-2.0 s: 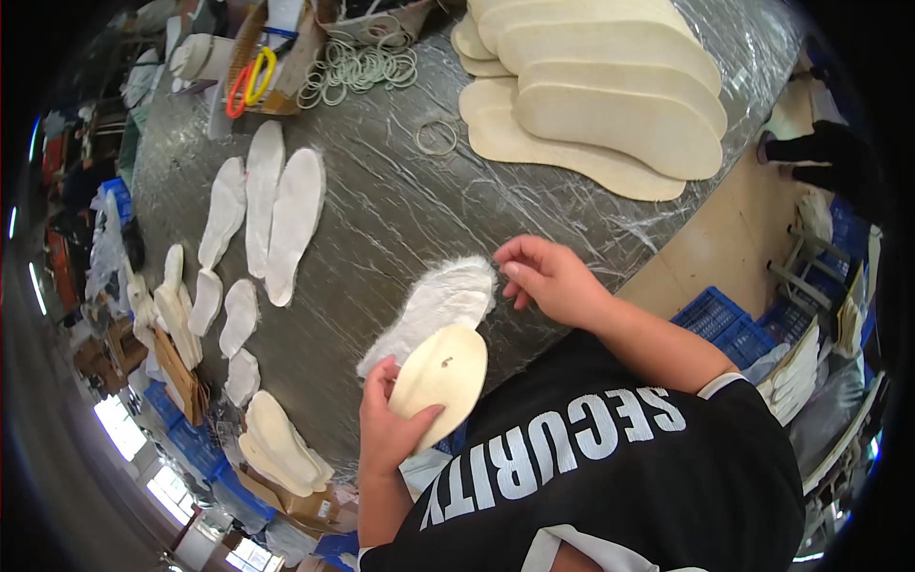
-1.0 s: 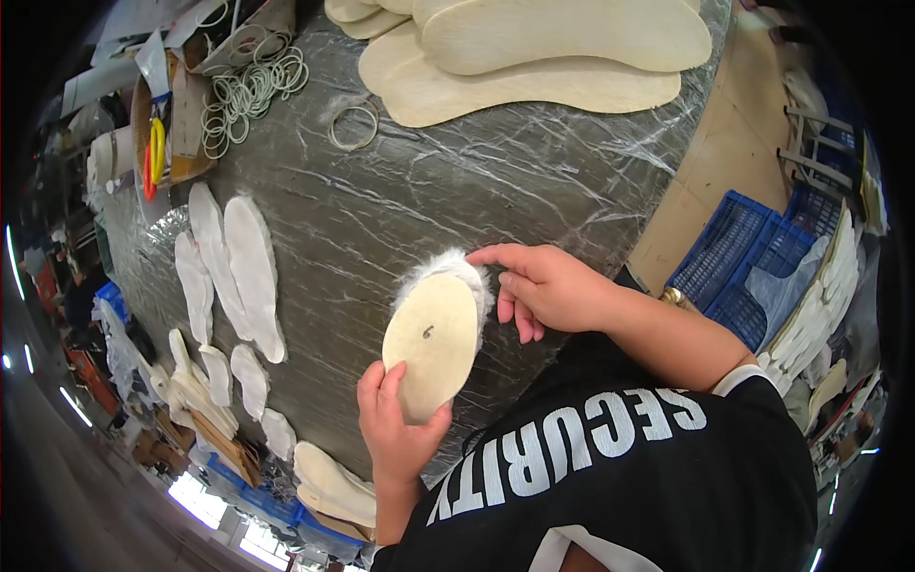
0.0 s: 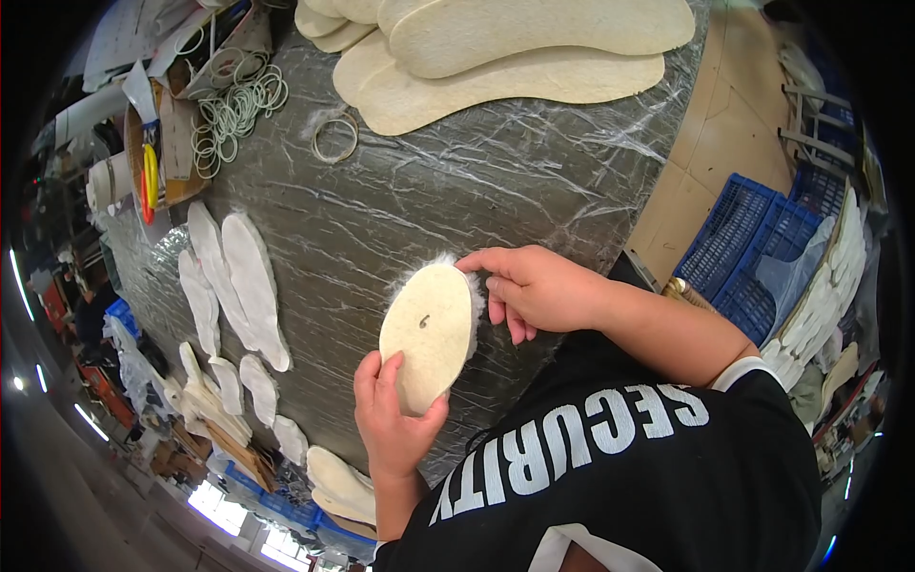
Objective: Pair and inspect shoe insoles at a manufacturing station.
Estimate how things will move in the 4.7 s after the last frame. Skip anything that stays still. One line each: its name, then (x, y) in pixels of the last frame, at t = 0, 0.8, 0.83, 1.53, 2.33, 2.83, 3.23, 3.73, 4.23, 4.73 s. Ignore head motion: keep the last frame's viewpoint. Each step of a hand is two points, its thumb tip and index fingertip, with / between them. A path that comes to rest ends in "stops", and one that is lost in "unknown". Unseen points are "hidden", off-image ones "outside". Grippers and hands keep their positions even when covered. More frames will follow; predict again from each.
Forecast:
beige insole marked 6: (426, 340) (427, 330) (427, 330) (429, 345) (439, 357) (421, 357) (411, 365) (401, 376) (404, 374) (408, 370)
white furry insole liner: (433, 266) (433, 266) (433, 266) (433, 266) (433, 266) (376, 363) (389, 364) (400, 365) stops
left hand: (433, 399)/(395, 357) (436, 387)/(401, 345) (437, 387)/(401, 343) (459, 384)/(413, 346) (422, 376)/(412, 372) (390, 411)/(380, 406) (398, 396)/(397, 386) (388, 395)/(400, 395) (383, 397)/(396, 397) (383, 400)/(398, 397)
right hand: (493, 283)/(461, 272) (496, 285)/(459, 268) (496, 285)/(459, 268) (500, 351)/(411, 308) (496, 377)/(443, 354) (453, 383)/(405, 368) (421, 383)/(399, 388) (405, 384)/(390, 382) (403, 379)/(391, 375) (405, 375)/(392, 372)

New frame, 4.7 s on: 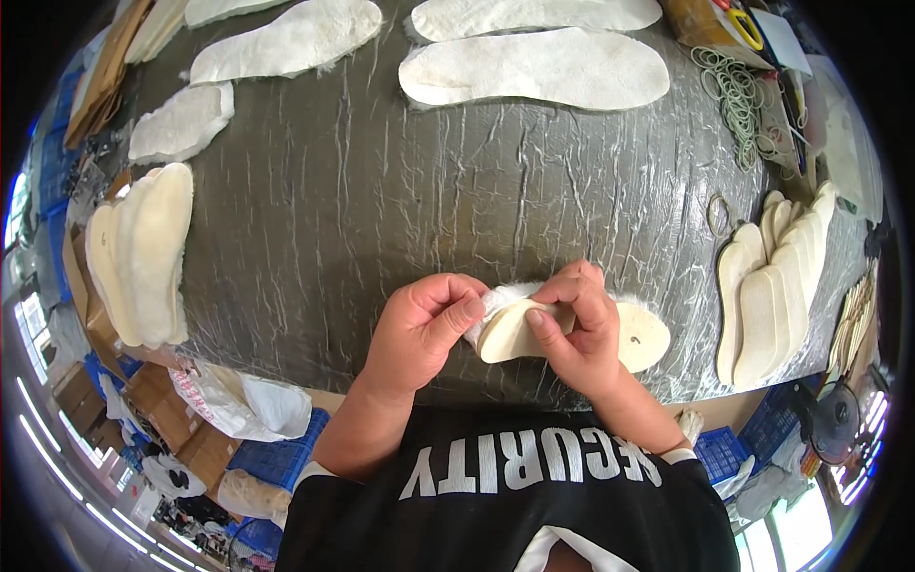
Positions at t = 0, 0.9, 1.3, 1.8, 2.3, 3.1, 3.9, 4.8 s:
beige insole marked 6: (569, 332) (560, 335) (571, 338) (601, 374) (631, 373) (619, 429) (620, 417) (620, 435)
white furry insole liner: (518, 295) (516, 299) (494, 283) (543, 297) (609, 370) (605, 437) (600, 431) (603, 447)
left hand: (476, 301)/(481, 313) (437, 301)/(441, 307) (447, 314)/(466, 300) (548, 372)/(541, 349) (629, 430)/(639, 445) (614, 438)/(616, 443) (586, 423)/(599, 430) (598, 451)/(608, 456)
right hand: (526, 315)/(540, 305) (520, 323)/(531, 310) (543, 305)/(540, 308) (597, 342)/(595, 335) (621, 324)/(589, 350) (564, 405)/(553, 417) (596, 394)/(582, 403) (612, 426)/(584, 429)

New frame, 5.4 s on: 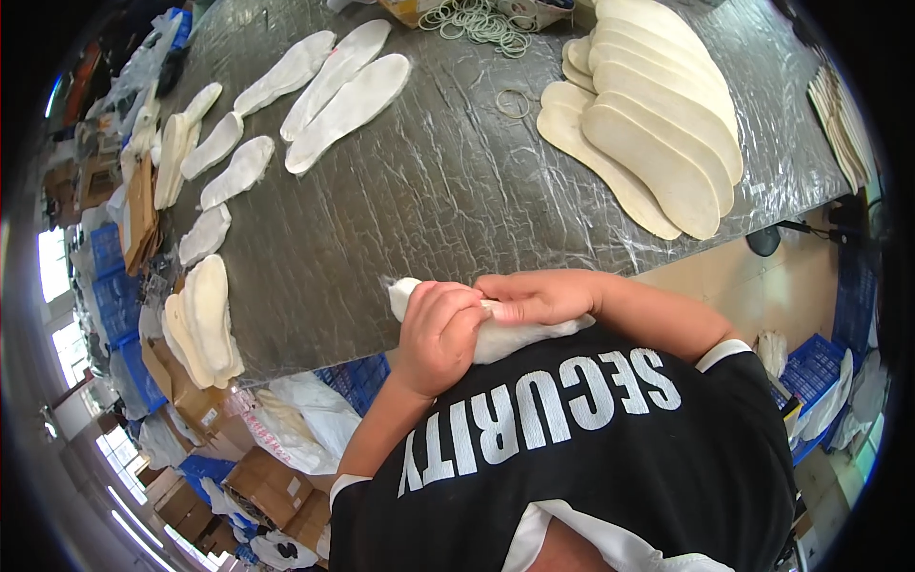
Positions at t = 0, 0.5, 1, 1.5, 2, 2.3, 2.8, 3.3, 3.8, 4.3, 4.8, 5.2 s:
beige insole marked 6: (489, 303) (475, 315) (482, 316) (480, 314) (477, 313) (475, 312) (473, 311) (467, 309) (467, 313) (471, 311) (475, 307) (480, 296)
white furry insole liner: (496, 335) (479, 337) (487, 335) (485, 333) (496, 335) (485, 336) (479, 333) (478, 334) (477, 333) (476, 332) (482, 324) (479, 312)
left hand: (483, 320)/(480, 317) (465, 350)/(451, 312) (452, 330)/(457, 323) (456, 325)/(452, 325) (463, 341)/(466, 339) (460, 327)/(459, 322) (458, 323)/(454, 312) (458, 333)/(448, 309) (452, 326)/(448, 318) (446, 322)/(444, 307) (447, 318)/(449, 305) (429, 322)/(431, 310)
right hand: (489, 325)/(477, 319) (502, 338)/(499, 323) (462, 313)/(466, 328) (462, 306)/(468, 318) (465, 313)/(472, 310) (465, 316)/(472, 316) (485, 323)/(476, 310) (485, 317)/(479, 308) (490, 320)/(479, 309) (486, 322)/(488, 307) (503, 321)/(503, 296) (522, 316)/(508, 279)

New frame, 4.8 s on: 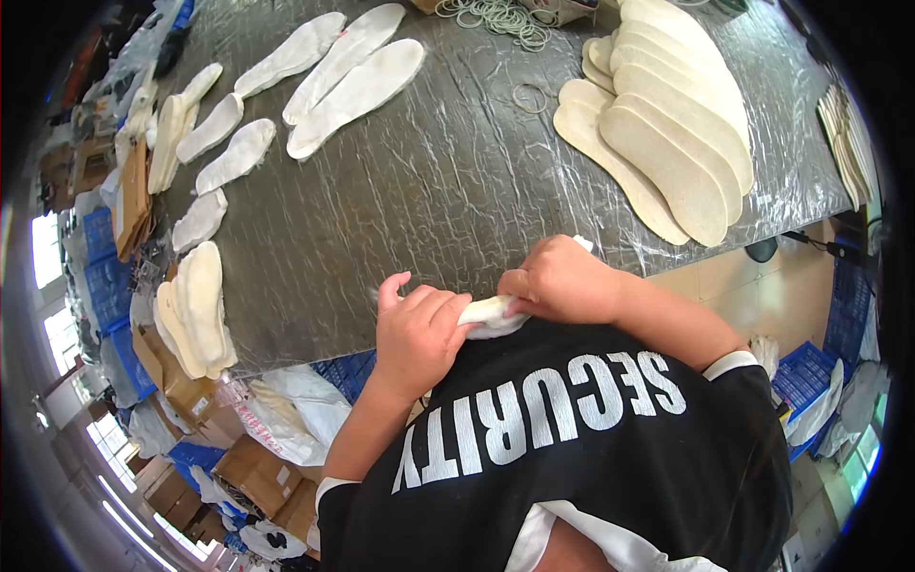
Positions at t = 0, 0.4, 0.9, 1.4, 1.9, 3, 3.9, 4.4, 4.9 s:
beige insole marked 6: (486, 306) (495, 296) (500, 295) (504, 294) (497, 300) (503, 270) (500, 285) (500, 278) (499, 250)
white furry insole liner: (492, 323) (490, 311) (500, 294) (489, 273) (489, 276) (464, 250) (461, 252) (452, 229) (503, 268)
left hand: (456, 316)/(460, 303) (438, 319)/(441, 307) (432, 286)/(444, 284) (457, 297)/(481, 307) (470, 282)/(497, 295) (420, 267)/(430, 270) (427, 264)/(436, 274) (449, 264)/(447, 256) (432, 217)/(459, 239)
right hand: (513, 320)/(514, 295) (533, 317)/(520, 279) (546, 264)/(517, 242) (588, 267)/(547, 196) (510, 291)/(513, 272) (475, 261)/(476, 253) (466, 271)/(467, 252) (465, 234)/(470, 237) (468, 205)/(460, 220)

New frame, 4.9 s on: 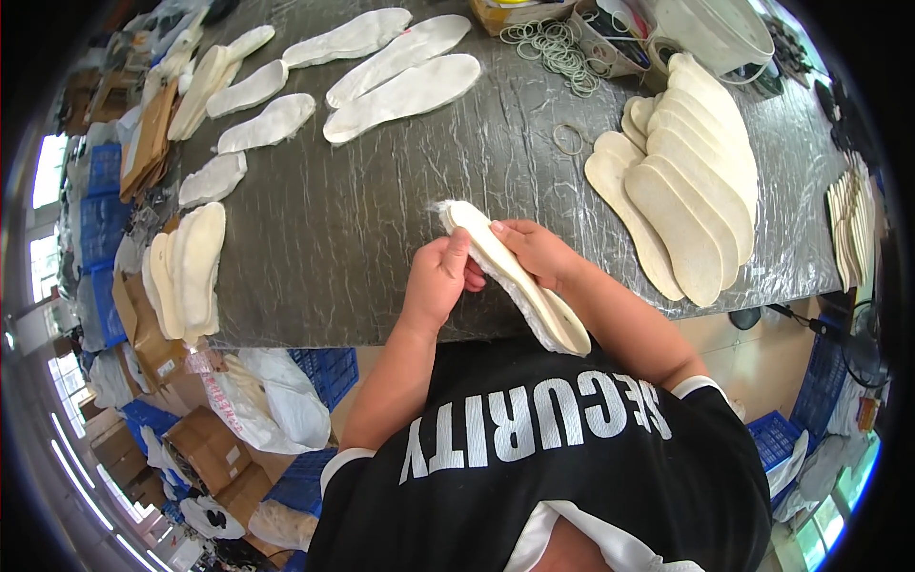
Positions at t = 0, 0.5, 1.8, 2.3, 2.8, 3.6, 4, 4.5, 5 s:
beige insole marked 6: (518, 275) (525, 278) (533, 255) (540, 256) (213, 74) (221, 72) stops
white furry insole liner: (512, 292) (518, 288) (491, 208) (487, 206) (212, 82) hidden hidden hidden hidden
white fleece insole liner: (249, 89) (249, 89) (249, 89) (249, 89) (249, 89) (217, 103) (248, 182) (491, 227) (474, 228)
left hand: (460, 229)/(477, 256) (472, 226)/(475, 259) (424, 239)/(438, 242) (485, 216)/(474, 216) (156, 115)/(158, 115) (191, 122)/(191, 121) (236, 195)/(220, 176) (553, 264)/(557, 253) (656, 241)/(658, 230)
right hand: (491, 226)/(477, 238) (487, 241)/(474, 261) (488, 263)/(489, 221) (494, 273)/(494, 219) (551, 263)/(558, 232) (543, 266)/(553, 238) (533, 256)/(551, 230) (694, 292)/(706, 294) (702, 269)/(697, 252)

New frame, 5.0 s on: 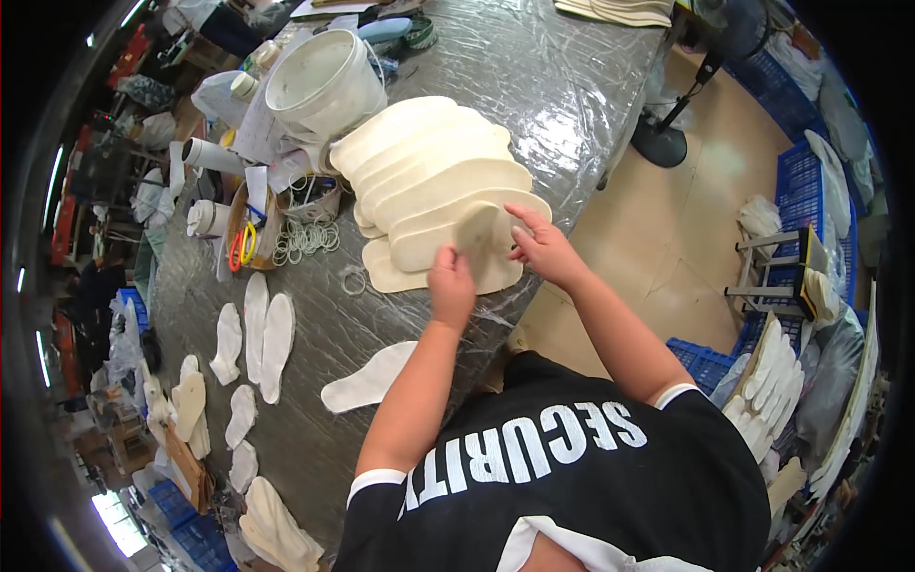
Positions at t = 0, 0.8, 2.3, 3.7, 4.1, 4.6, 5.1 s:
white fleece insole liner: (380, 375) (380, 375) (380, 375) hidden hidden hidden (386, 407)
beige insole marked 6: (483, 240) (382, 358) (398, 404) (399, 401) (400, 399) (393, 406) (391, 413)
left hand: (468, 261)/(462, 252) (409, 415)/(363, 383) (390, 454)/(377, 427) (392, 448)/(380, 420) (396, 448)/(382, 419) (404, 448)/(386, 417) (365, 447)/(364, 448)
right hand: (513, 232)/(505, 221) (397, 329)/(387, 335) (438, 370)/(428, 364) (434, 370)/(420, 361) (433, 380)/(426, 357) (433, 423)/(382, 390) (441, 415)/(390, 381)

